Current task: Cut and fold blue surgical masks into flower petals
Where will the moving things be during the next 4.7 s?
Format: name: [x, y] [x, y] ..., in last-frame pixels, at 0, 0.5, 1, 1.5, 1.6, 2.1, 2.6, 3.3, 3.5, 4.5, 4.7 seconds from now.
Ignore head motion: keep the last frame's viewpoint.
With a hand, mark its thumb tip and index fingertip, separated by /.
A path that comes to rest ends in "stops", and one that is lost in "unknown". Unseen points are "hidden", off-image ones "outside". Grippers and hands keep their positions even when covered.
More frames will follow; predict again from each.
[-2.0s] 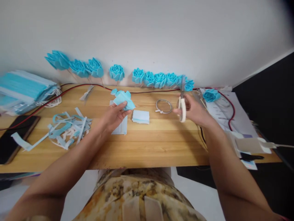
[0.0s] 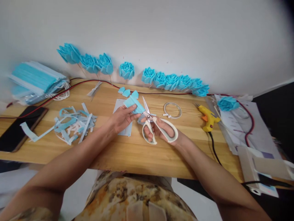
blue and white mask piece: [135, 105] [135, 103] [134, 103] [134, 102] [134, 102] [131, 103] [132, 103] [135, 106] [135, 106] [135, 108] [139, 112]
left hand: [138, 105]/[136, 106] [137, 104]/[136, 104] [138, 104]/[136, 103] [137, 104]/[136, 102] [137, 104]/[136, 102] [137, 103]/[135, 102] [139, 105]/[138, 103] [141, 108]/[140, 108] [141, 108]/[140, 108] [140, 105]/[140, 107] [143, 110]/[143, 112]
right hand: [157, 117]/[142, 123] [158, 116]/[143, 120] [159, 116]/[143, 121] [158, 116]/[144, 122] [157, 116]/[143, 122] [156, 117]/[142, 122] [156, 118]/[141, 117] [158, 118]/[143, 108] stops

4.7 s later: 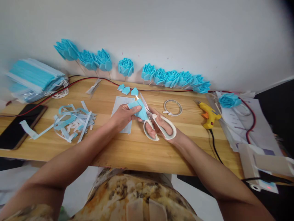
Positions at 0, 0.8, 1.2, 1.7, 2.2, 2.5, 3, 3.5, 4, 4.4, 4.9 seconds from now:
white-handled scissors: [151, 117] [153, 116] [153, 116] [152, 115] [156, 116] [193, 108] [193, 121] stops
blue and white mask piece: [139, 109] [139, 108] [139, 108] [140, 110] [139, 109] [139, 109] [144, 117] [146, 112] [148, 115] stops
left hand: [143, 107]/[143, 110] [142, 106]/[143, 109] [142, 106]/[142, 109] [145, 109]/[144, 112] [144, 108]/[142, 109] [144, 108]/[141, 109] [151, 116]/[147, 117] [147, 111]/[142, 115] [147, 113]/[144, 116] [147, 113]/[143, 116] [148, 114]/[144, 118]
right hand: [157, 115]/[141, 106] [159, 115]/[144, 104] [158, 115]/[144, 105] [160, 113]/[144, 106] [155, 117]/[148, 101] [190, 112]/[189, 104] [160, 111]/[157, 105] [152, 107]/[151, 109] [151, 107]/[151, 111] [152, 108]/[150, 110] [149, 110]/[148, 114]

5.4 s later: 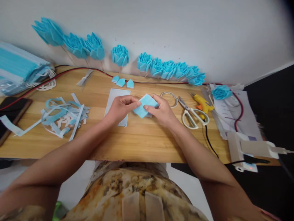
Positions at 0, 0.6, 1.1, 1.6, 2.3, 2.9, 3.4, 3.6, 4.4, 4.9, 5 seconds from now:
blue and white mask piece: [145, 106] [142, 99] [143, 112] [148, 105] [145, 97] [141, 95] [140, 94] [141, 95] [138, 94] [134, 93] [137, 97]
left hand: [143, 103]/[139, 106] [138, 97]/[134, 101] [145, 108]/[140, 110] [147, 115]/[143, 115] [140, 101]/[136, 103] [143, 101]/[144, 105] [143, 101]/[141, 103] [143, 102]/[140, 107] [140, 99]/[140, 100] [133, 94]/[132, 101] [135, 96]/[132, 104]
right hand: [143, 106]/[143, 102] [148, 102]/[147, 100] [144, 104]/[144, 106] [153, 96]/[151, 99] [153, 95]/[152, 95] [141, 106]/[138, 102] [144, 105]/[139, 103] [141, 106]/[141, 104] [139, 110]/[137, 103] [144, 114]/[141, 116] [144, 114]/[141, 116]

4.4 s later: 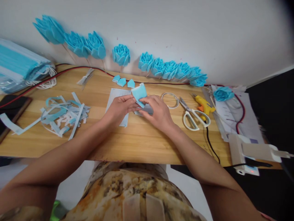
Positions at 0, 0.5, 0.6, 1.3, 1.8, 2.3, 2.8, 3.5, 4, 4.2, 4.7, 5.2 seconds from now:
blue and white mask piece: [139, 95] [135, 93] [138, 97] [146, 113] [145, 109] [144, 109] [144, 110] [144, 110] [144, 105] stops
left hand: [141, 99]/[141, 101] [134, 94]/[133, 101] [136, 96]/[133, 104] [144, 110]/[140, 117] [145, 107]/[143, 111] [143, 106]/[141, 108] [142, 104]/[140, 107] [144, 106]/[141, 108] [142, 100]/[138, 103] [143, 100]/[138, 103] [144, 100]/[139, 104] [142, 102]/[138, 106]
right hand: [139, 110]/[138, 103] [145, 114]/[142, 116] [145, 114]/[141, 116] [146, 104]/[143, 100] [151, 100]/[150, 104] [147, 103]/[146, 106] [147, 104]/[146, 106] [147, 103]/[148, 108] [150, 100]/[153, 105] [152, 99]/[154, 105] [155, 96]/[160, 106] [151, 100]/[149, 100]

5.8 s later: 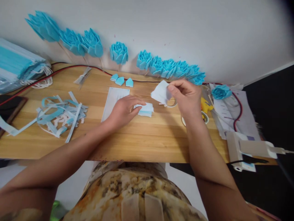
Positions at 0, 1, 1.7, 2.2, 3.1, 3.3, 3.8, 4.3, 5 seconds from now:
blue and white mask piece: [161, 93] [142, 107] hidden hidden hidden hidden hidden hidden hidden
left hand: [141, 107]/[145, 107] [146, 125]/[142, 126] [144, 127]/[142, 124] [144, 109]/[142, 102] [142, 109]/[141, 103] [142, 107]/[140, 106] [144, 108]/[135, 118] [147, 125]/[147, 124] [141, 109]/[147, 104]
right hand: [168, 86]/[165, 89] [144, 104]/[143, 106] [143, 107]/[141, 99] [144, 107]/[146, 105] [146, 109]/[143, 99] [146, 107]/[146, 105] [145, 110]/[146, 111] [145, 108]/[144, 107] [144, 112]/[143, 91]

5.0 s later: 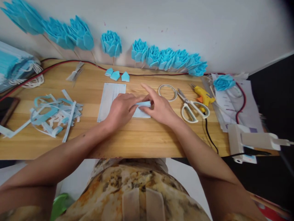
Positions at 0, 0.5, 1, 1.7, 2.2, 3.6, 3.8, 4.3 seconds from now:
stack of cut mask rectangles: [143, 109] [141, 98] [140, 101] [141, 99] [140, 101] [144, 109] [146, 112] [145, 109]
left hand: [138, 105]/[145, 100] [136, 102]/[137, 97] [139, 105]/[137, 98] [139, 103]/[137, 98] [139, 103]/[136, 100] [141, 108]/[140, 87] [140, 114]/[142, 91] [145, 123]/[149, 117]
right hand: [142, 108]/[139, 85] [145, 103]/[145, 100] [142, 107]/[145, 104] [143, 104]/[145, 103] [142, 105]/[145, 105] [143, 103]/[142, 94] [143, 106]/[140, 99] [146, 104]/[140, 99]

